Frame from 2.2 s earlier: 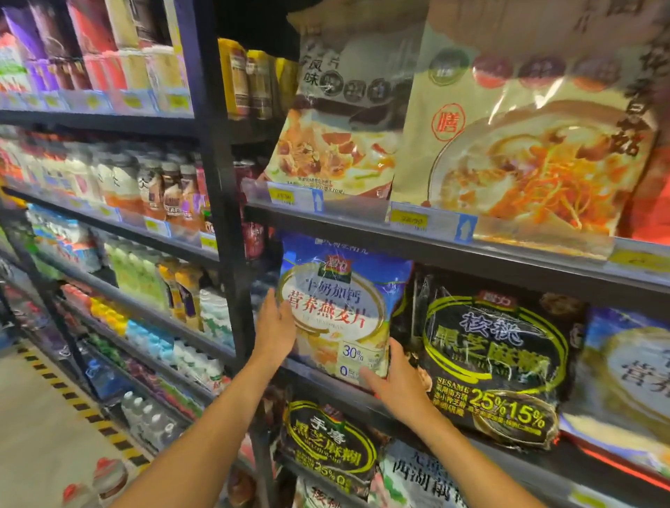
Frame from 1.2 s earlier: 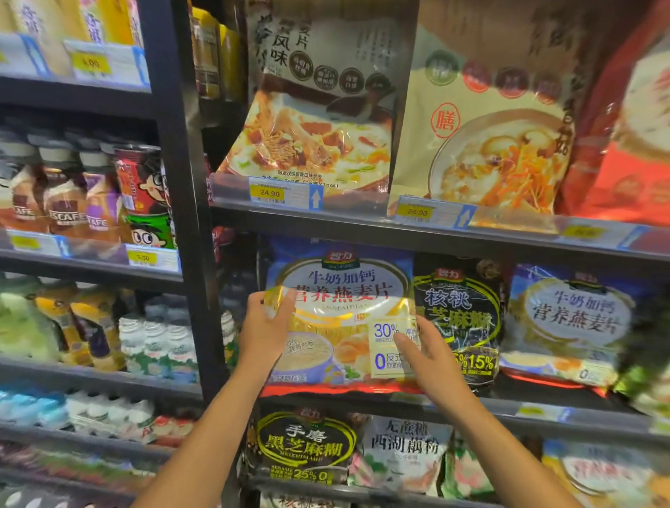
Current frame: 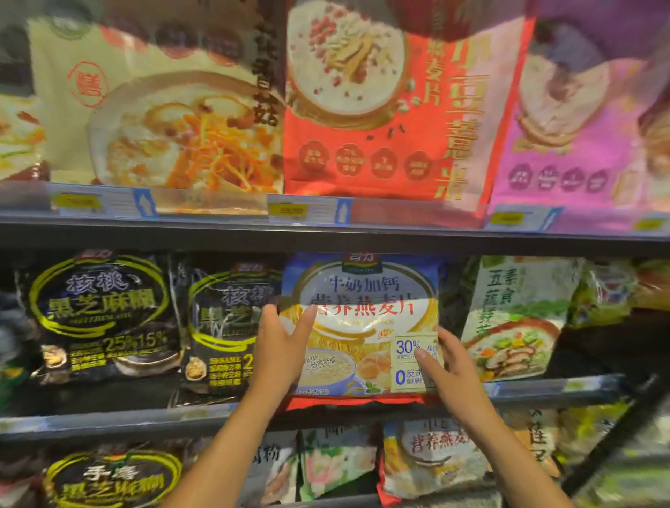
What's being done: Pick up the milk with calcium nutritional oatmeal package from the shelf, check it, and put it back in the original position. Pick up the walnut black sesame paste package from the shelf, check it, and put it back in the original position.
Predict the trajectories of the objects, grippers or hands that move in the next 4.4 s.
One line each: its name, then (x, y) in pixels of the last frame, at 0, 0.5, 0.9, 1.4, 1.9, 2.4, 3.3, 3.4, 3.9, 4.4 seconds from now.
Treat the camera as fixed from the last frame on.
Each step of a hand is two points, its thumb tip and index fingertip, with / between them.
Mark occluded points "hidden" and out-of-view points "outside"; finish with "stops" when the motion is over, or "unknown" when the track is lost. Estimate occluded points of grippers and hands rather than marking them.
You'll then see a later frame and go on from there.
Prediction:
blue milk calcium oatmeal bag: (360, 328) (396, 322) stops
black walnut sesame paste bag: (234, 327) (234, 327) (234, 327) (234, 327) (249, 322) (246, 320) (211, 364) (210, 368) (193, 421) (192, 428)
left hand: (314, 304)/(288, 312) (352, 311)/(326, 311) (366, 328)/(330, 327) (289, 334)/(268, 315) (214, 351)/(173, 351) (210, 354)/(179, 351) (127, 381)/(133, 364) (124, 398)/(133, 376) (123, 423)/(150, 405) (137, 409)/(170, 408)
right hand: (418, 346)/(427, 322) (440, 347)/(456, 328) (440, 364)/(459, 345) (399, 362)/(419, 348) (282, 387)/(297, 364) (289, 393)/(297, 371) (265, 362)/(252, 364) (255, 368)/(264, 360) (228, 410)/(249, 384) (176, 416)/(220, 370)

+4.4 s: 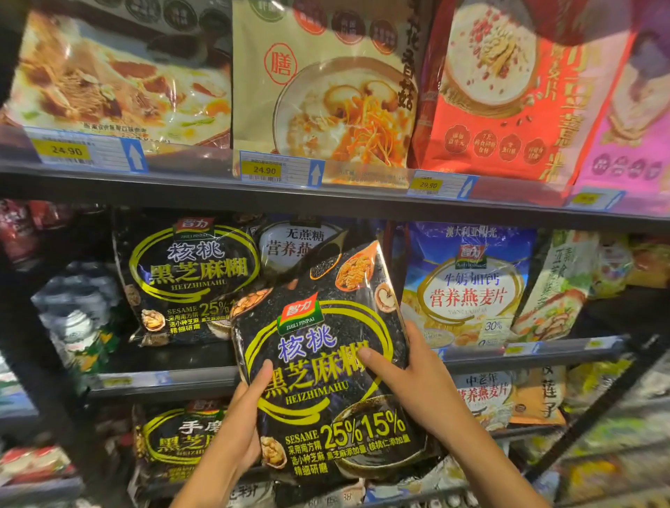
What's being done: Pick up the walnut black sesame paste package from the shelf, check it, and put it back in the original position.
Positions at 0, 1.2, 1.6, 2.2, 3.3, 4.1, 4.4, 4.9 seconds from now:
black walnut sesame paste bag: (327, 372) (280, 328) (232, 300) (207, 295) (201, 292) (199, 293) (197, 291) (201, 287)
left hand: (274, 358)/(279, 363) (211, 311)/(207, 306) (158, 284)/(155, 273) (142, 292)/(139, 276) (162, 346)/(122, 336) (170, 350)/(161, 367) (178, 345)/(148, 367) (155, 321)/(140, 308)
right hand: (361, 350)/(375, 318) (325, 389)/(334, 342) (264, 361)/(273, 318) (236, 347)/(251, 310) (228, 346)/(269, 320) (209, 351)/(221, 368) (206, 350)/(220, 366) (219, 345)/(254, 315)

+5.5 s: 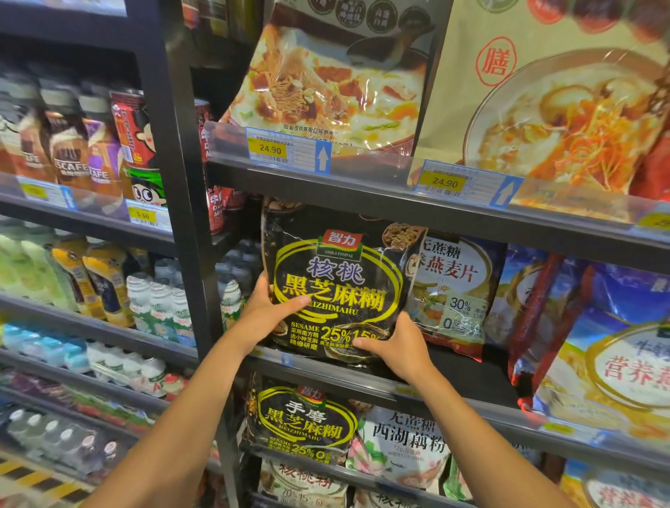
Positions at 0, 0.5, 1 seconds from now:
left hand: (310, 303)/(283, 272) (312, 318)/(280, 272) (306, 315)/(277, 281)
right hand: (353, 344)/(378, 323) (348, 341)/(369, 326) (335, 339)/(360, 319)

